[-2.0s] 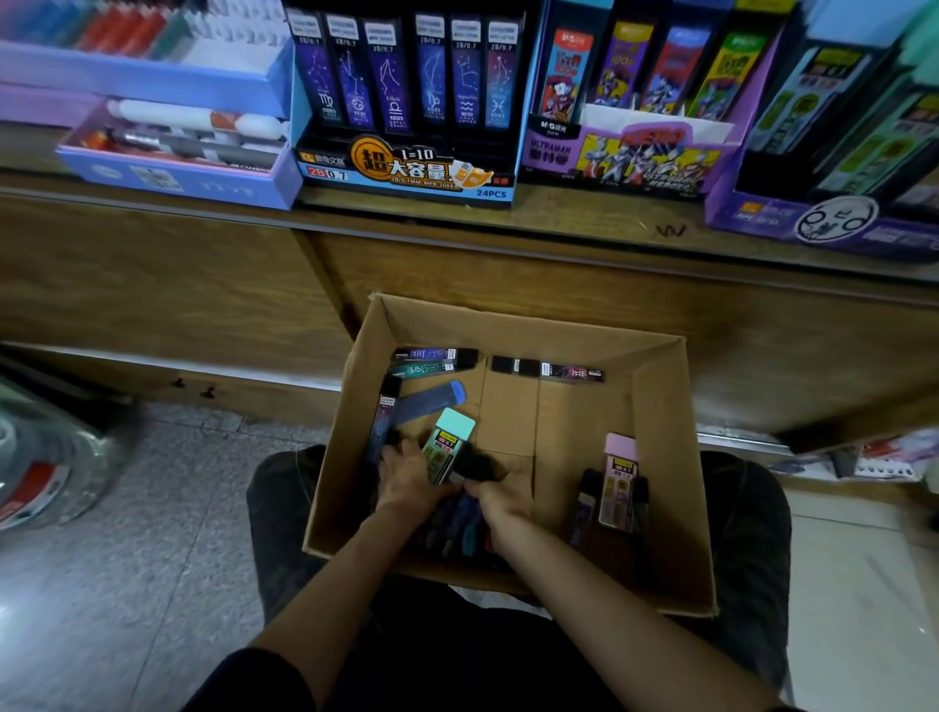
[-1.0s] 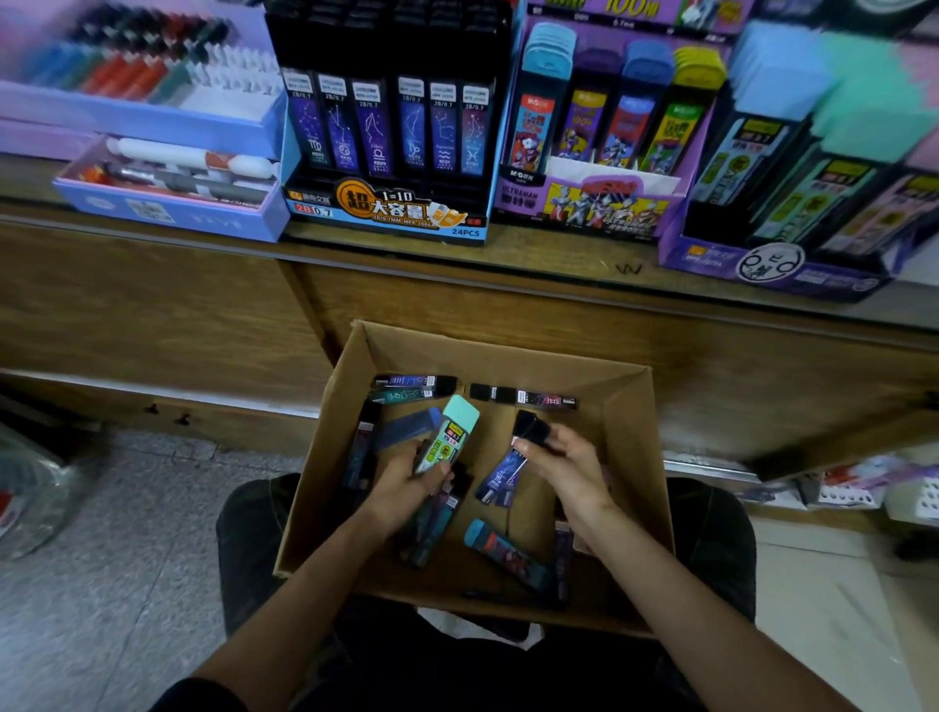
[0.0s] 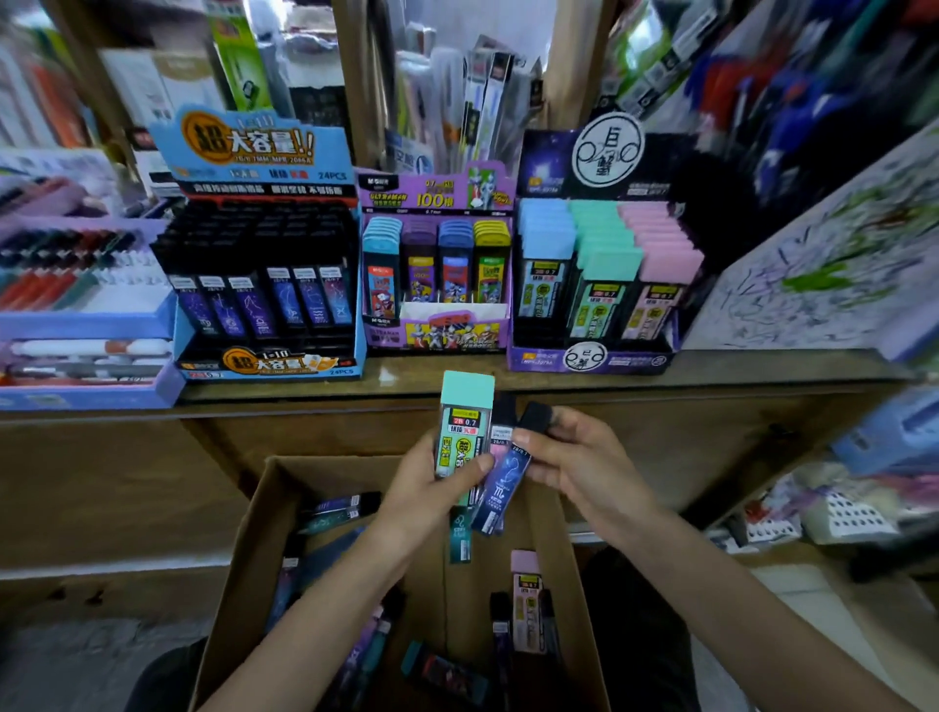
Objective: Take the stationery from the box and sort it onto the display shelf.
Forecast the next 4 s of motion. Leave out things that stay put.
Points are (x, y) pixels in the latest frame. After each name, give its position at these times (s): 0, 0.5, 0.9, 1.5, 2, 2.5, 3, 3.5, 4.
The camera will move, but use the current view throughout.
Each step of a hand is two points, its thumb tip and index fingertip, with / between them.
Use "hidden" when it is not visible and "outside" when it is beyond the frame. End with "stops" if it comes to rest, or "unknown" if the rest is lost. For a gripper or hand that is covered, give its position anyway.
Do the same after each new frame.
mint-capped wide lead case: (462, 433) (446, 360) (233, 351) (133, 370) (151, 356) (190, 331) (169, 339) (182, 348) (226, 341)
blue zodiac lead tube: (509, 470) (507, 394) (345, 288) (286, 296) (276, 303) stops
pink-purple zodiac lead tube: (500, 433) (486, 372) (292, 376) (202, 388) (215, 371) (256, 349) (299, 257) (311, 297) hidden
green zodiac lead tube: (461, 534) (444, 462) (262, 450) (166, 466) (179, 454) (216, 431) (201, 433) (207, 442) (221, 450)
left hand: (491, 463)/(484, 438) (479, 387)/(472, 356) (274, 372)/(268, 347) (175, 390)/(165, 364) (185, 372)/(178, 345) (224, 348)/(221, 318) (206, 353)/(201, 331) (215, 368)/(212, 344) (253, 356)/(263, 327)
right hand: (513, 436)/(507, 419) (506, 350)/(507, 335) (360, 245)/(357, 225) (269, 267)/(269, 252) (253, 272)/(252, 236) (244, 256)/(249, 272) (308, 211)/(306, 200) (311, 264)/(310, 253) (248, 263)/(256, 268)

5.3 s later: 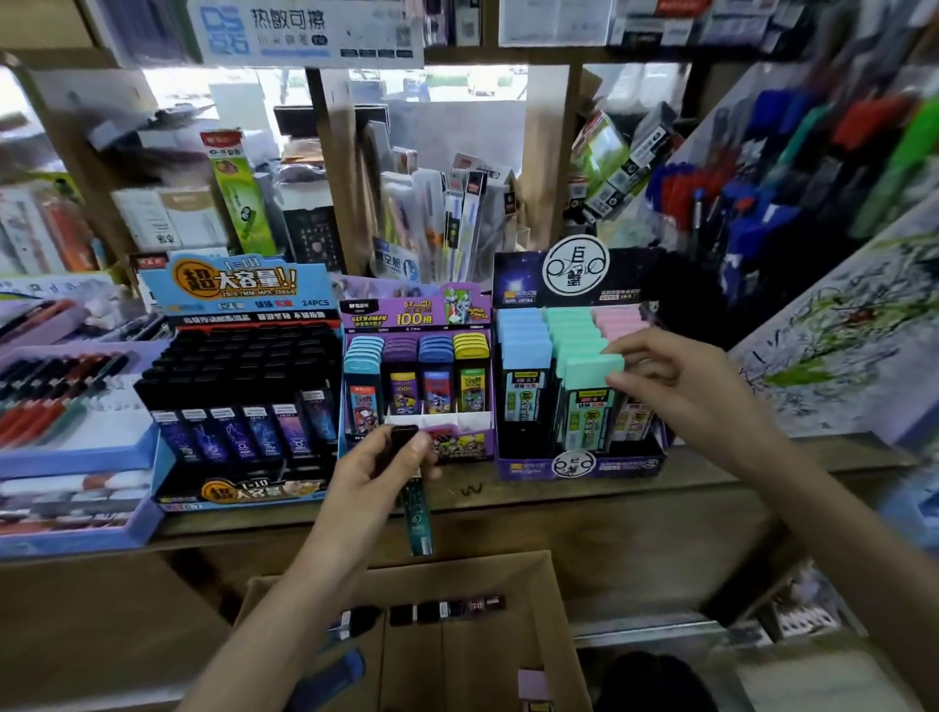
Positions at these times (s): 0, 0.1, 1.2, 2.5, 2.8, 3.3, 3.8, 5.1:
green zodiac lead tube: (414, 499) (417, 500) (427, 478) (318, 425) stops
deep blue zodiac lead tube: hidden hidden hidden hidden hidden hidden (426, 612) (443, 642)
black-red zodiac lead tube: (456, 608) (456, 608) (456, 608) (456, 608) (456, 608) (456, 608) (457, 638) (432, 651)
green zodiac lead tube: (315, 645) (315, 645) (315, 645) (315, 645) (315, 645) (332, 650) (348, 655) (364, 676)
blue-violet zodiac lead tube: (324, 626) (324, 626) (324, 626) (324, 626) (324, 626) (324, 626) (349, 636) (362, 659)
left hand: (424, 439)/(435, 445) (425, 435)/(438, 443) (429, 430)/(450, 409) (256, 496)/(246, 473) (260, 554)/(259, 531) (339, 682)/(325, 624) (338, 668)/(329, 625) (353, 674)/(348, 656)
right hand: (605, 378)/(602, 356) (604, 377)/(604, 352) (427, 439)/(428, 431) (319, 394)/(329, 400) (348, 443)/(355, 437) (459, 645)/(449, 618) (461, 634)/(460, 591) (429, 659)/(463, 618)

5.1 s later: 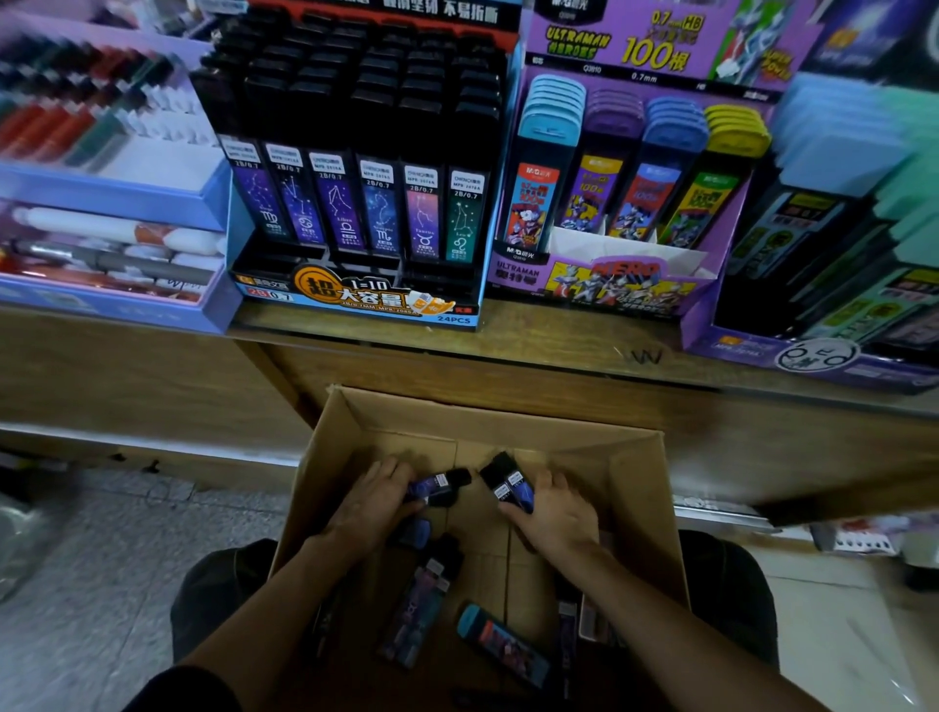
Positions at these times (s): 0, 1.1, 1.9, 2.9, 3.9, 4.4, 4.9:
deep blue zodiac lead tube: (514, 484) (511, 489) (507, 515) (540, 400) (255, 206) (242, 202) (242, 202)
black-red zodiac lead tube: (500, 489) (495, 481) (476, 505) (437, 468) (184, 397) (183, 380) (271, 215)
green zodiac lead tube: (437, 498) hidden (445, 531) (392, 518) (154, 466) (149, 455) (179, 356)
blue-violet zodiac lead tube: (436, 483) (418, 479) (442, 495) (376, 510) outside outside outside
left hand: (426, 493)/(420, 475) (441, 499)/(438, 499) (481, 483)/(478, 463) (431, 447)/(440, 417) (134, 376)/(160, 344) (125, 356)/(155, 304) (162, 330)/(197, 342)
right hand: (499, 497)/(535, 467) (495, 512)/(503, 499) (492, 495)/(483, 496) (555, 349)/(564, 366) (252, 156)/(264, 155) (145, 255)/(174, 281) (268, 107)/(267, 81)

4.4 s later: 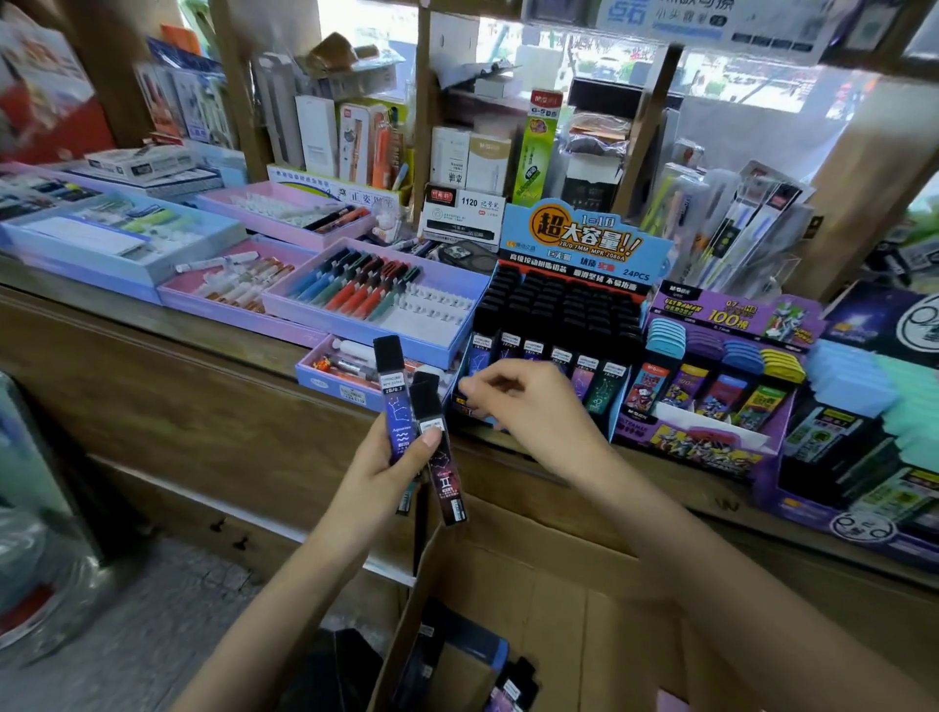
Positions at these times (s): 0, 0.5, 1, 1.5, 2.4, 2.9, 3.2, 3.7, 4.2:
black-red zodiac lead tube: (439, 454) (523, 373) (507, 357) (502, 365) stops
green zodiac lead tube: (406, 496) (432, 439) (425, 452) (436, 457) (569, 359) (532, 370) stops
blue-violet zodiac lead tube: (396, 399) (418, 392) (413, 407) (426, 407) (447, 404) (452, 414) (470, 403) (558, 370) (565, 369)
left hand: (435, 432)/(442, 407) (445, 422)/(455, 432) (435, 439)/(448, 435) (447, 440)/(455, 427) (469, 420)/(480, 433) (456, 422)/(458, 456) (472, 416)/(475, 449) (562, 390)/(569, 393) (508, 429)/(501, 394)
right hand: (459, 383)/(460, 397) (544, 329)/(552, 321) (522, 332)/(526, 325) (516, 341)/(521, 358) (601, 318)/(613, 308) (552, 329)/(551, 317) (541, 339)/(548, 342) (582, 348)/(592, 334) (582, 347)/(592, 335)

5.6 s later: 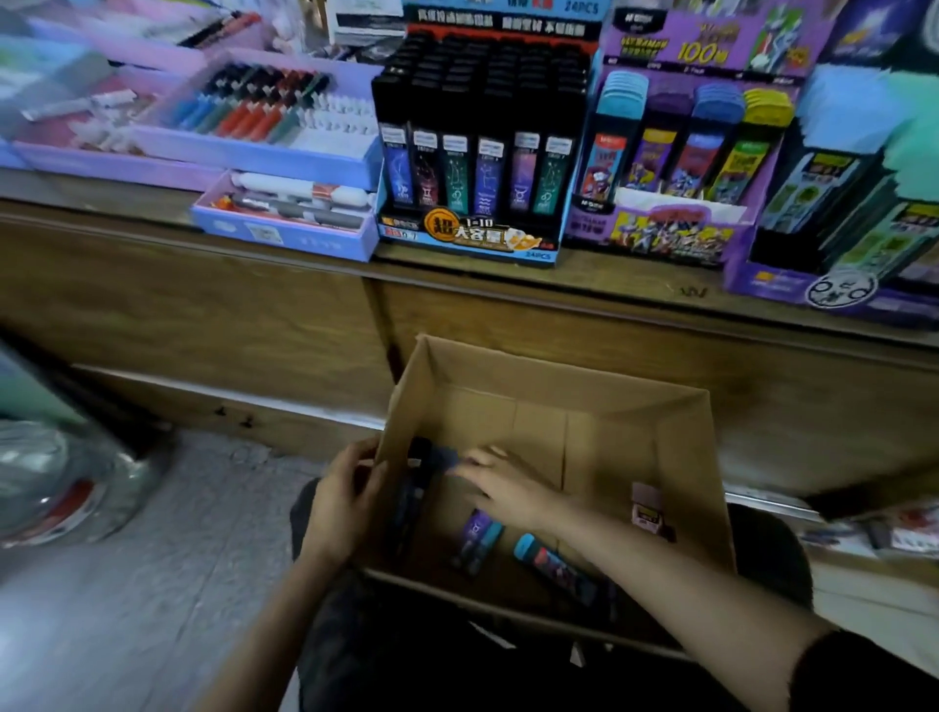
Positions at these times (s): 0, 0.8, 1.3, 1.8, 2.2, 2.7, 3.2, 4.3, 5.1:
pink-purple zodiac lead tube: hidden hidden (550, 516) (549, 522) (541, 528) (531, 506) (552, 488) (558, 477) (631, 311)
light blue and pink lead tube: hidden (461, 492) (489, 462) (538, 472) (538, 472) (538, 472) (531, 481) (548, 444) (514, 305)
dark purple zodiac lead tube: hidden hidden hidden (481, 515) (505, 505) (486, 485) (481, 480) (534, 442) (505, 305)
black lead tube: hidden (421, 516) (440, 498) (479, 489) (490, 481) (476, 471) (470, 468) (521, 437) (489, 298)
translucent blue lead case: (445, 460) (500, 462) (512, 439) stops
teal lead tube: (484, 546) (478, 536) (503, 514) (539, 484) stops
open cardboard box: (550, 499) (508, 482) (513, 484) (552, 444) stops
left hand: (387, 467)/(386, 447) (380, 461)/(383, 442) (381, 462)/(382, 442) (449, 468)/(448, 442) (495, 528)/(468, 466) (484, 504)/(454, 468) (485, 500)/(450, 461) (561, 468)/(542, 440) (510, 315)/(516, 295)
right hand: (466, 488)/(446, 464) (476, 517)/(450, 494) (452, 546)/(421, 516) (560, 502)/(549, 474) (544, 510)/(576, 499) (551, 483)/(572, 468) (534, 447)/(560, 464) (543, 438)/(560, 426) (638, 247)/(608, 226)

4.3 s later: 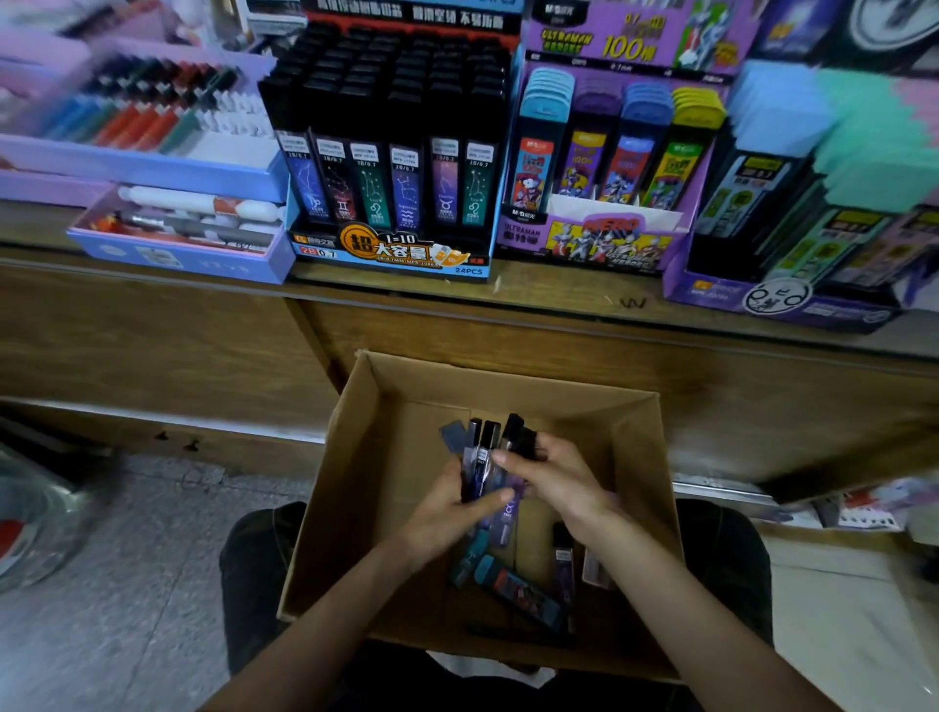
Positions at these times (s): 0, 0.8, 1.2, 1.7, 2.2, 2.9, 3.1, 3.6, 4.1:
pink-purple zodiac lead tube: (511, 496) (563, 336) (451, 142) (440, 177) (438, 189) stops
light blue and pink lead tube: (499, 462) (442, 330) (334, 269) (323, 256) (343, 248) (497, 133) (498, 133) (472, 183) (471, 194)
dark purple zodiac lead tube: (483, 462) (425, 336) (294, 253) (269, 228) (284, 226) (353, 266) (347, 252) (353, 275) (371, 276)
black lead tube: (469, 458) (408, 328) (277, 257) (255, 235) (274, 229) (335, 260) (327, 248) (320, 265) (337, 266)
left hand: (511, 489)/(493, 458) (435, 344)/(446, 318) (330, 276)/(344, 255) (311, 267)/(328, 239) (337, 265)/(349, 238) (369, 243)/(394, 268) (368, 245)/(390, 276) (391, 283)/(376, 291) (406, 289)/(386, 295)
right hand: (493, 456)/(511, 443) (565, 268)/(535, 243) (464, 58)/(467, 47) (447, 121)/(442, 100) (434, 140)/(472, 177) (531, 75)/(539, 62) (526, 104)/(537, 83) (490, 149)/(492, 129) (482, 155)/(498, 167)

